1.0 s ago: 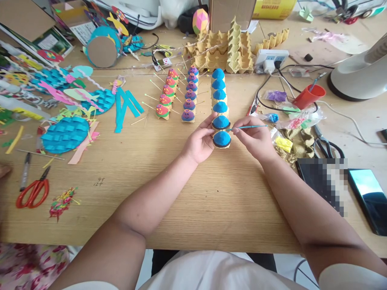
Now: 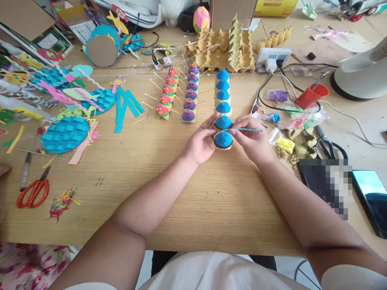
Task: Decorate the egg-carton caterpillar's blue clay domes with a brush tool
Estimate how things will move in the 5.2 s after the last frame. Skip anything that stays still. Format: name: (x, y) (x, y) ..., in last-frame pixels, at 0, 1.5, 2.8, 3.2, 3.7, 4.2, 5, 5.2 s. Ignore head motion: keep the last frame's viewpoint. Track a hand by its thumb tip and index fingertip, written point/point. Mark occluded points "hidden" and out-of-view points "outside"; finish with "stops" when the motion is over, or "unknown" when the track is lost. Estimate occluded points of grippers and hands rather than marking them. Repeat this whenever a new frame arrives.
right hand: (229, 131)/(232, 132) (231, 130)/(235, 132) (233, 129)/(237, 131) (232, 130)/(237, 130) (234, 130)/(239, 130) (234, 130)/(239, 130) (238, 128)/(242, 128) (238, 129)/(242, 128)

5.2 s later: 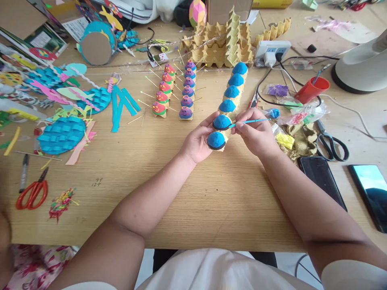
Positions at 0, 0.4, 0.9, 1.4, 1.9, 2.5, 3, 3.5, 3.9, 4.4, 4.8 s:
egg-carton strip with blue clay domes: (228, 106) (229, 106) (229, 106) (230, 106) (230, 106) (229, 106) (225, 105) (225, 111) (225, 111) stops
left hand: (213, 127)/(218, 108) (212, 126)/(216, 109) (213, 125)/(217, 108) (214, 126)/(218, 111) (214, 126)/(218, 113) (214, 127)/(219, 113) (215, 126)/(217, 110) (219, 130)/(219, 116) (220, 131)/(220, 117) (221, 132)/(221, 118) (222, 133)/(223, 119)
right hand: (236, 125)/(240, 125) (239, 123)/(243, 123) (239, 122)/(243, 123) (238, 122)/(242, 123) (241, 120)/(244, 122) (239, 123)/(242, 125) (240, 118)/(242, 123) (228, 131)/(238, 127) (225, 134)/(235, 130) (226, 136)/(234, 130) (224, 135)/(232, 129)

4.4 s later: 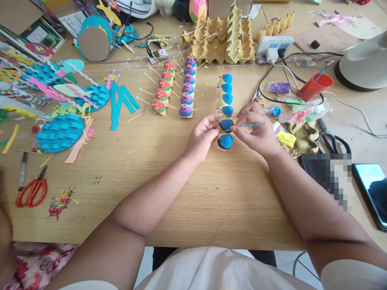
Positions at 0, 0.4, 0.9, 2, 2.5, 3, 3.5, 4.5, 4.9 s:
left hand: (221, 130)/(221, 116) (223, 131)/(223, 117) (223, 132)/(224, 118) (223, 133)/(225, 119) (224, 133)/(226, 120) stops
right hand: (226, 135)/(235, 128) (224, 134)/(233, 127) (224, 133)/(232, 129) (225, 129)/(234, 128) (225, 126)/(234, 126) (225, 127)/(236, 126) (227, 124)/(237, 126) stops

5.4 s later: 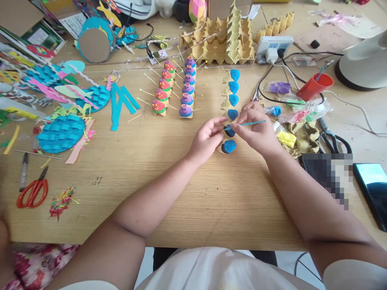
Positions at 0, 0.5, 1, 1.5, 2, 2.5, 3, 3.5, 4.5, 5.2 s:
egg-carton strip with blue clay domes: (231, 113) (231, 111) (228, 110) (226, 107) (224, 105) (223, 104) (222, 103) (223, 102) (227, 102) (230, 104)
left hand: (224, 134)/(227, 119) (225, 134)/(227, 119) (224, 132)/(225, 117) (223, 130)/(223, 115) (221, 129)/(220, 113) (219, 126)/(217, 111) (216, 122)/(215, 110) (216, 124)/(216, 109) (214, 126)/(215, 107) (215, 125)/(218, 112)
right hand: (226, 126)/(236, 127) (225, 126)/(236, 126) (225, 127)/(235, 127) (224, 128)/(235, 126) (225, 127)/(235, 124) (224, 131)/(235, 126) (235, 121)/(240, 121) (226, 128)/(236, 126) (229, 126)/(239, 127) (233, 125)/(240, 126)

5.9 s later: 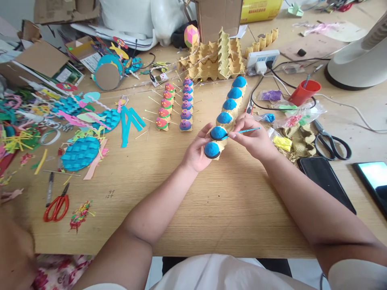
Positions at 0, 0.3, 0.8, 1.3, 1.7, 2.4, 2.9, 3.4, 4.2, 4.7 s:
thin blue brush tool: (242, 132) (243, 133) (243, 131) (243, 131) (244, 131) (249, 126) (244, 132) stops
left hand: (210, 136)/(212, 122) (210, 136)/(212, 122) (211, 136)/(212, 123) (210, 136)/(210, 118) (209, 137)/(210, 118) (209, 134)/(210, 119) (210, 135)/(210, 119) (214, 136)/(212, 121) (216, 131)/(212, 122) (220, 134)/(212, 124)
right hand: (226, 136)/(235, 135) (227, 136)/(235, 136) (227, 135)/(234, 135) (228, 135)/(234, 135) (228, 133)/(235, 134) (242, 119)/(242, 129) (226, 128)/(228, 135) (227, 131)/(230, 138) (227, 134)/(231, 141) (224, 136)/(227, 135)

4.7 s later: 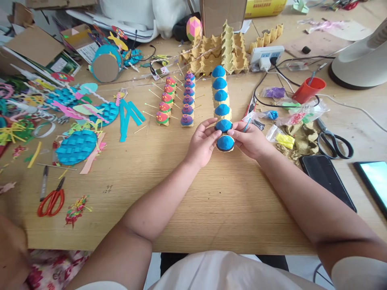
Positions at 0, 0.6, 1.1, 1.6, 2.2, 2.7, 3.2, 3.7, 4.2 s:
left hand: (223, 129)/(215, 119) (226, 131)/(216, 122) (222, 129)/(213, 118) (218, 127)/(212, 119) (215, 126)/(210, 123) (213, 127)/(209, 123) (213, 124)/(209, 121) (215, 124)/(210, 117) (219, 125)/(211, 118)
right hand: (228, 131)/(230, 131) (225, 136)/(230, 135) (228, 132)/(231, 132) (228, 133)/(230, 133) (226, 135)/(230, 134) (224, 138)/(229, 136) (223, 138)/(228, 136) (227, 133)/(229, 132) (228, 130)/(231, 132)

